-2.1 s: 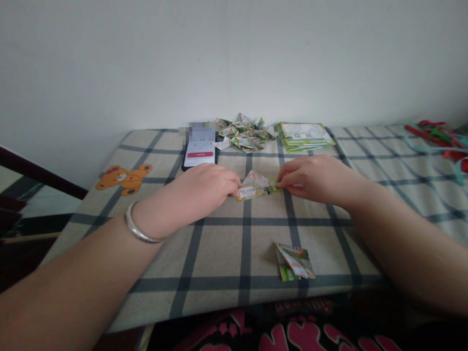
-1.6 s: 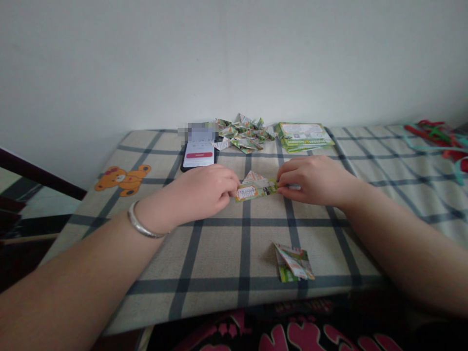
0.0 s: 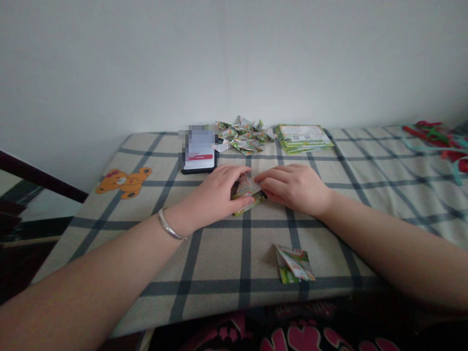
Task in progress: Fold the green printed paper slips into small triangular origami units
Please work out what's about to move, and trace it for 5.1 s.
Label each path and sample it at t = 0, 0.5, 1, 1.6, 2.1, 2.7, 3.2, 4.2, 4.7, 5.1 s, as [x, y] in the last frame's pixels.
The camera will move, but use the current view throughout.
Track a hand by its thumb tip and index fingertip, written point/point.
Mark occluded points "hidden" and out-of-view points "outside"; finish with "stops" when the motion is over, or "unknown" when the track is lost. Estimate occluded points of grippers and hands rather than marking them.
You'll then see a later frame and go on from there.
folded green printed paper slip: [249, 192] [250, 187] [250, 183] [256, 182] [256, 185] [256, 186] [253, 189] [255, 189] [252, 188] [252, 186]
left hand: [251, 199]/[250, 172] [247, 197]/[255, 173] [245, 186]/[255, 173] [249, 189]/[251, 187] [245, 189]/[246, 187] [242, 191]/[244, 190] [244, 194]/[250, 196] [251, 197]/[255, 194] [247, 197]/[244, 198] [249, 193]/[243, 196]
right hand: [264, 190]/[262, 189] [263, 187]/[259, 175] [265, 185]/[264, 184] [265, 183]/[267, 186] [266, 189]/[266, 187] [268, 189]/[264, 191] [264, 196]/[258, 196] [262, 194]/[262, 193] stops

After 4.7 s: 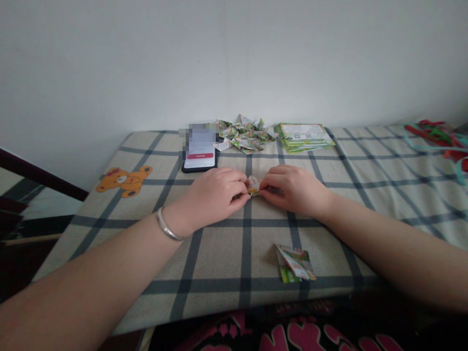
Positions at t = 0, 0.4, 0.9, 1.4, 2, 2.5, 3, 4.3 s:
left hand: [248, 196]/[245, 197] [250, 192]/[244, 195] [248, 191]/[243, 195] [245, 192]/[242, 194] [245, 193]/[252, 194] [243, 194]/[250, 194] [241, 198]/[248, 197] [234, 192]/[240, 199]
right hand: [263, 192]/[262, 193] [263, 188]/[264, 191] [261, 187]/[261, 189] [260, 188]/[262, 188] [261, 186]/[263, 187] [262, 186]/[259, 185] [263, 195]/[253, 195] [275, 193]/[267, 199]

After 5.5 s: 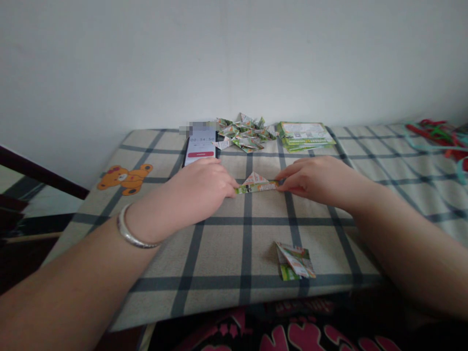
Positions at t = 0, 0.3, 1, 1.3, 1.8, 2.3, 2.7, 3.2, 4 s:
left hand: [228, 192]/[234, 200] [233, 195]/[230, 199] [246, 191]/[251, 170] [247, 191]/[250, 167] [244, 186]/[256, 168] [246, 184]/[257, 174] [252, 189]/[252, 186] [251, 184]/[248, 189] [251, 180]/[250, 187]
right hand: [287, 187]/[278, 193] [287, 186]/[280, 189] [267, 187]/[264, 182] [265, 188]/[261, 182] [265, 186]/[262, 183] [266, 186]/[267, 185] [264, 188]/[265, 188] [265, 184]/[264, 184] [266, 183]/[266, 182]

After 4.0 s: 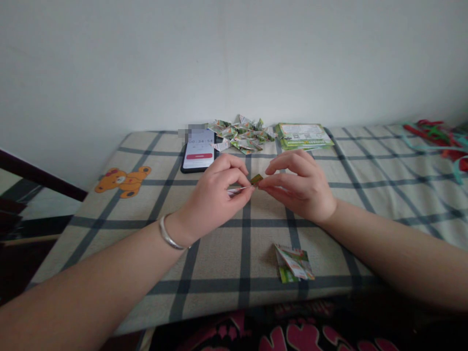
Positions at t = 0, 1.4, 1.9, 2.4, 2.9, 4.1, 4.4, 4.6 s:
folded green printed paper slip: [254, 182] [254, 186] [255, 184] [254, 185] [254, 183] [249, 179] [252, 173] [251, 174]
left hand: [249, 184]/[248, 191] [252, 189]/[251, 193] [249, 187]/[250, 190] [248, 185]/[248, 189] [248, 185]/[248, 188] [243, 184]/[240, 180] [239, 184]/[243, 164] [239, 186]/[246, 168]
right hand: [264, 187]/[264, 186] [261, 188]/[260, 191] [263, 184]/[263, 187] [264, 188]/[262, 189] [261, 186]/[264, 187] [268, 178]/[265, 179] [270, 172]/[270, 173] [267, 175]/[270, 167]

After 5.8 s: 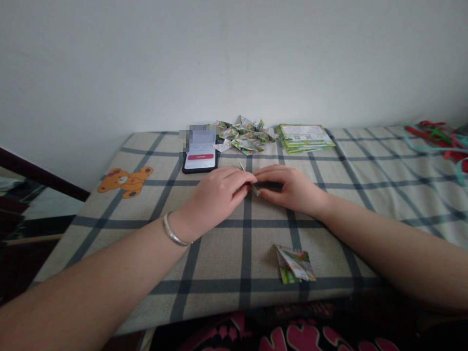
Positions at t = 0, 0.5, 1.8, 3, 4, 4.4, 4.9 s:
right hand: [258, 192]/[247, 187] [257, 199]/[248, 194] [263, 181]/[263, 181] [263, 185]/[262, 187] [263, 183]/[265, 186] [263, 184]/[264, 186] [262, 186]/[266, 189]

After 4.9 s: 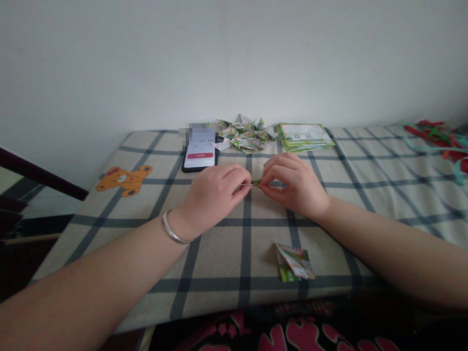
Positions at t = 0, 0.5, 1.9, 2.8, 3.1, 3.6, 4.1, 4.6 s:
folded green printed paper slip: [254, 182] [253, 185] [245, 179] [254, 183] stops

